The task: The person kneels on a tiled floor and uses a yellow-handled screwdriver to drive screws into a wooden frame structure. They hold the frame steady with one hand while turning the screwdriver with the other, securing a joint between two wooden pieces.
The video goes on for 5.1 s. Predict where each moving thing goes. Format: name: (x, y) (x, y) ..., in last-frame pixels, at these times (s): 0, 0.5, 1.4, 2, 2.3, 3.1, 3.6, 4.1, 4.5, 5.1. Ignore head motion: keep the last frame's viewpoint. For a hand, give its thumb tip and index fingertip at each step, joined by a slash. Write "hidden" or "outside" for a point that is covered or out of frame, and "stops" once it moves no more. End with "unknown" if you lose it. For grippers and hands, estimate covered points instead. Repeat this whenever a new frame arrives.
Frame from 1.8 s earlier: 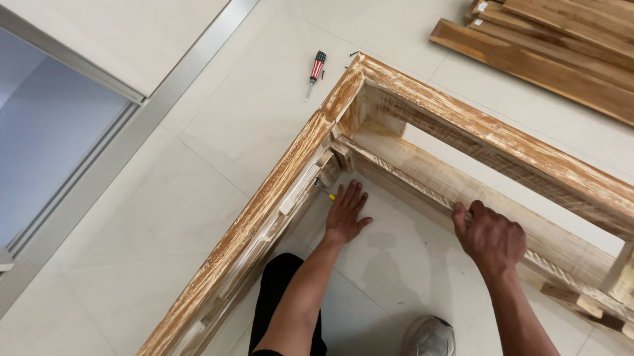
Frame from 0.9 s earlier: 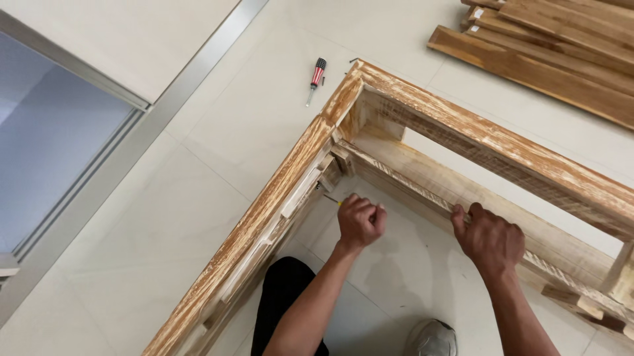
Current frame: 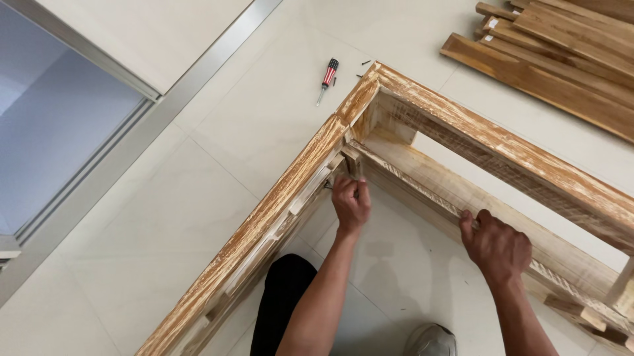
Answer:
yellow-handled screwdriver: (334, 189) (335, 192) (342, 203) (340, 201) (340, 200) (372, 232) (342, 198) (338, 195) (338, 194) hidden
left hand: (359, 176)/(365, 190) (377, 201)/(366, 214) (383, 229)/(376, 206) (376, 225)/(372, 199) (368, 231)/(364, 206) (416, 225)/(399, 242) (376, 200)/(365, 221) (367, 191)/(361, 214) (366, 189)/(363, 211) (356, 183)/(357, 202)

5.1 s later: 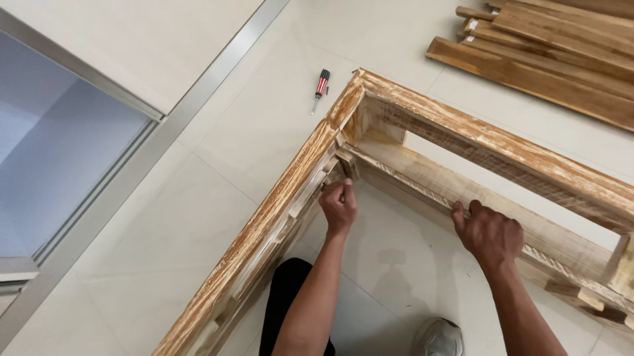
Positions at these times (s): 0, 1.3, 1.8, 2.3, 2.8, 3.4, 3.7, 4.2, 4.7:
left hand: (350, 183)/(353, 201) (374, 215)/(368, 226) (380, 223)/(373, 217) (381, 221)/(371, 203) (376, 231)/(375, 215) (339, 265)/(337, 265) (333, 232)/(331, 228) (299, 175)/(289, 190) (297, 174)/(281, 191)
right hand: (460, 202)/(478, 223) (460, 208)/(477, 223) (459, 209)/(477, 223) (459, 210)/(476, 225) (459, 211)/(475, 224) (456, 213)/(467, 194) (417, 209)/(432, 198) (360, 215)/(365, 199) (350, 218)/(355, 212)

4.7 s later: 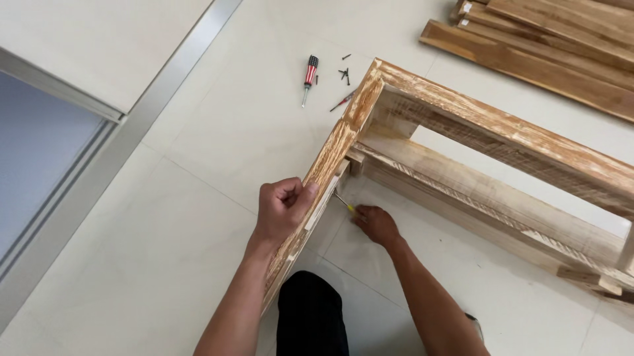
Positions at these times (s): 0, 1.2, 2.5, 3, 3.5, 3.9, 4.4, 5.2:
left hand: (319, 188)/(301, 209) (377, 187)/(375, 191) (365, 180)/(367, 185) (363, 177)/(366, 183) (353, 170)/(357, 179) stops
right hand: (357, 220)/(360, 213) (359, 208)/(362, 208) (361, 216)/(362, 212) (357, 216)/(357, 211) (348, 213)/(347, 206) (365, 226)/(371, 221) (365, 220)/(371, 213) (354, 215)/(358, 214)

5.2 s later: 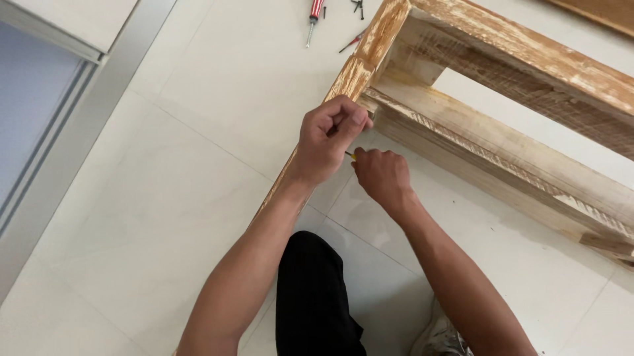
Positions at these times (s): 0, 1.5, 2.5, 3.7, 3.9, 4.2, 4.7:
yellow-handled screwdriver: (355, 157) (359, 163) (350, 160) (370, 164) (369, 162) (365, 163) (357, 157)
right hand: (361, 168)/(365, 168) (365, 176)/(367, 164) (352, 174)/(358, 165) (382, 177)/(379, 167) (379, 177)/(377, 168) (374, 173)/(373, 165) (366, 170)/(374, 172)

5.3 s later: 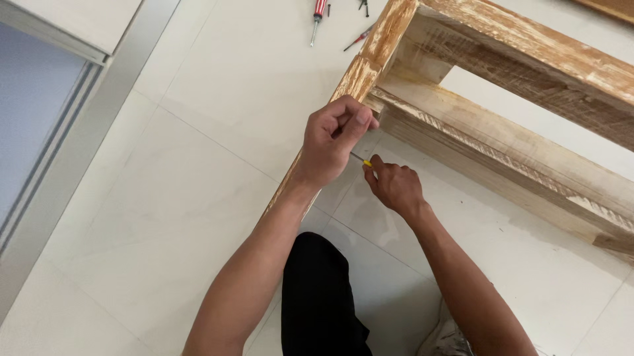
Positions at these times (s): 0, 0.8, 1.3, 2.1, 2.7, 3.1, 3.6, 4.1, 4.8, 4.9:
right hand: (368, 170)/(375, 174) (360, 166)/(368, 163) (359, 166)/(367, 162) (381, 172)/(376, 167) (374, 169)/(373, 172) (365, 166)/(363, 162) (370, 168)/(365, 165) (374, 170)/(367, 165) stops

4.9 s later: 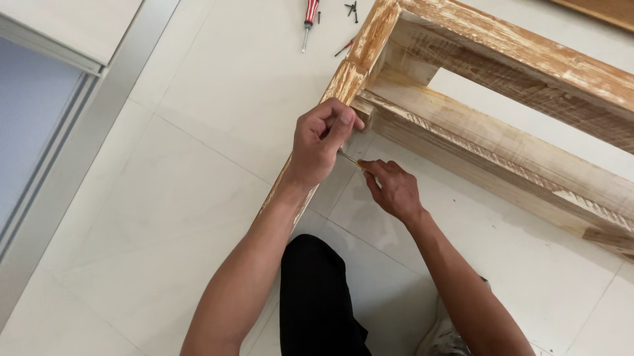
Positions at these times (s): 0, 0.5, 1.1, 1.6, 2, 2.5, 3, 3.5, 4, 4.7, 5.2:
yellow-handled screwdriver: (359, 165) (359, 166) (357, 167) (355, 165) (352, 164) (372, 171) (364, 167) (355, 162) stops
left hand: (352, 116)/(360, 128) (351, 117)/(360, 129) (353, 117)/(361, 129) (354, 116)/(362, 132) (354, 117)/(362, 130) (363, 115)/(370, 129) (365, 116)/(368, 134) (356, 111)/(362, 126) stops
right hand: (369, 172)/(360, 167) (368, 173)/(360, 168) (364, 174)/(360, 169) (359, 172)/(356, 167) (358, 172)/(354, 163) (376, 178)/(376, 165) (375, 174)/(372, 175) (368, 167)/(367, 173) (359, 162)/(361, 165) (363, 168)/(360, 167) (367, 169)/(360, 167)

